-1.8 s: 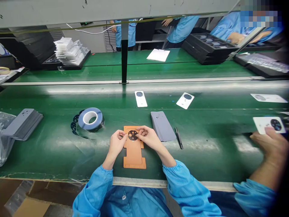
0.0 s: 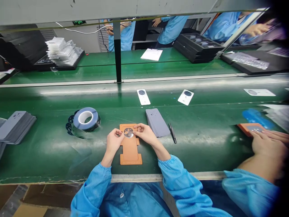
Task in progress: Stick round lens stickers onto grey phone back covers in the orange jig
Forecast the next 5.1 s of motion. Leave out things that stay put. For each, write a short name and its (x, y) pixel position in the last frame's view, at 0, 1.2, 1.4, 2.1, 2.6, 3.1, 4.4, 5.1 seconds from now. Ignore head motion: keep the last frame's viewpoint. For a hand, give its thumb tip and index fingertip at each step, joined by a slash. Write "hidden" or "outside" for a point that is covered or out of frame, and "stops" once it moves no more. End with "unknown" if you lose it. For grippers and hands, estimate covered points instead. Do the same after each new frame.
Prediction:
grey and white phone back cover: (158, 122) (155, 121) (134, 137) (127, 145) (126, 144) (127, 145) (121, 101) (137, 97)
left hand: (123, 134)/(122, 135) (120, 137)/(120, 134) (121, 142)/(119, 131) (128, 149)/(123, 135) (126, 148)/(124, 136) (125, 144)/(122, 135) (82, 148)/(84, 146) (90, 155)/(91, 155)
right hand: (133, 132)/(134, 129) (155, 110)/(154, 104) (139, 123)/(137, 116) (129, 139)/(124, 131) (124, 141)/(123, 131) (132, 143)/(132, 135) (129, 105)/(130, 103) (91, 148)/(88, 140)

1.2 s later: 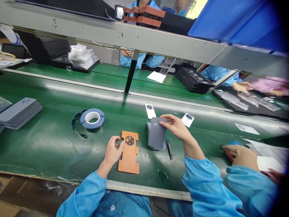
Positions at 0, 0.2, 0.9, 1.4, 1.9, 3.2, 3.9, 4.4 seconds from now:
grey and white phone back cover: (157, 133) (138, 143) (129, 151) (128, 149) (131, 149) (128, 109) (151, 108) (151, 108)
left hand: (122, 142)/(121, 139) (123, 146)/(121, 136) (127, 155)/(124, 141) (125, 154)/(124, 142) (125, 149)/(123, 140) (85, 144)/(86, 143) (93, 153)/(93, 154) (90, 144)/(93, 140)
right hand: (159, 123)/(158, 118) (145, 131)/(143, 125) (130, 146)/(126, 137) (125, 146)/(125, 137) (132, 150)/(132, 142) (134, 114)/(134, 112) (94, 146)/(92, 138) (95, 143)/(92, 138)

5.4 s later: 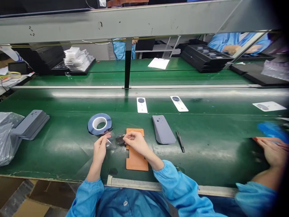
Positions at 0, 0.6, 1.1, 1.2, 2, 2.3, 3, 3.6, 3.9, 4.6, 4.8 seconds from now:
grey and white phone back cover: (164, 130) (164, 130) (164, 130) (164, 130) (164, 130) (164, 130) (166, 127) (137, 147) (136, 148) (134, 145) (135, 145)
round black lens sticker: (121, 140) (135, 137) (136, 137) (136, 137) (136, 138) (135, 138) (135, 138) hidden hidden hidden hidden
left hand: (108, 136)/(111, 136) (126, 138)/(125, 138) (130, 137)/(129, 138) (130, 138)/(129, 138) (130, 139)/(129, 139) (130, 138)/(128, 139) (128, 138)/(126, 139) (134, 154)/(127, 137) (136, 157)/(128, 136) (137, 156)/(135, 136) (138, 156)/(136, 136)
right hand: (123, 139)/(125, 139) (138, 137)/(140, 135) (139, 137)/(141, 136) (139, 137)/(141, 136) (142, 138)/(143, 137) (151, 128)/(152, 127) (162, 116)/(163, 112) (137, 133)/(139, 131) (139, 137)/(137, 132) (137, 144)/(133, 138) (137, 144)/(133, 137)

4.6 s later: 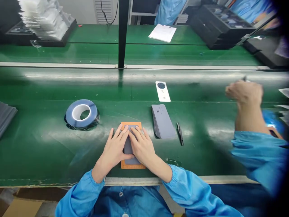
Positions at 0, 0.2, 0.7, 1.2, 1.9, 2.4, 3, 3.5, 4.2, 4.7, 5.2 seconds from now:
grey and white phone back cover: (130, 145) (131, 146) (135, 159) (113, 163) (126, 94) (144, 98) stops
round black lens sticker: hidden hidden hidden hidden hidden hidden (90, 149) (93, 150) (100, 148) (128, 138) (130, 135)
blue roll of lens stickers: (82, 115) (82, 115) (82, 115) (82, 115) (82, 115) (82, 115) (84, 117) (87, 121) (88, 119) (82, 106) (82, 106)
left hand: (133, 154)/(131, 131) (133, 155)/(132, 131) (126, 150)/(125, 140) (114, 146)/(110, 135) (89, 144)/(91, 140) (93, 154)/(93, 159) (83, 141)/(87, 138) (90, 141)/(98, 138) (95, 134)/(99, 130) (89, 128)/(79, 123) (125, 136)/(123, 137)
right hand: (133, 141)/(129, 133) (133, 141)/(128, 133) (137, 153)/(135, 141) (126, 163)/(124, 146) (131, 95)/(132, 95) (107, 130)/(105, 126) (93, 156)/(89, 143) (99, 149)/(94, 142) (105, 146)/(103, 145) (131, 137)/(132, 134) (134, 133)/(134, 129)

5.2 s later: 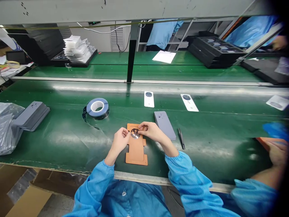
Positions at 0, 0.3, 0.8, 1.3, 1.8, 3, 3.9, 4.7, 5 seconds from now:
grey and white phone back cover: (165, 125) (165, 125) (165, 125) (165, 125) (165, 125) (138, 143) (135, 142) (125, 143) (124, 142)
left hand: (131, 134)/(129, 134) (131, 133)/(129, 132) (132, 133)/(129, 133) (131, 133)/(129, 133) (132, 133)/(129, 133) (135, 151)/(127, 132) (137, 153)/(137, 131) (121, 137)/(124, 135) (123, 140)/(121, 134)
right hand: (139, 132)/(139, 129) (139, 132)/(139, 130) (139, 131)/(141, 130) (141, 133)/(144, 132) (152, 124)/(151, 122) (140, 132)/(137, 126) (136, 139)/(132, 131) (134, 153)/(134, 138) (131, 153)/(131, 140)

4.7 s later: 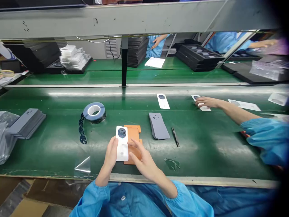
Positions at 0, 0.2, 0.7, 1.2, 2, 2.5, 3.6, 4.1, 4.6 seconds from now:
grey and white phone back cover: (122, 143) (119, 143) (132, 105) (136, 104) (150, 100) stops
round black lens sticker: (83, 139) (83, 139) (88, 140) (93, 141) (105, 141) (110, 142) (133, 134) stops
left hand: (118, 139)/(121, 137) (120, 141)/(117, 136) (87, 136)/(76, 130) (89, 137)/(94, 135) (103, 138)/(105, 135) (103, 137)/(108, 137) (129, 134)/(126, 134) stops
right hand: (131, 153)/(130, 139) (128, 154)/(127, 141) (137, 113)/(136, 109) unknown

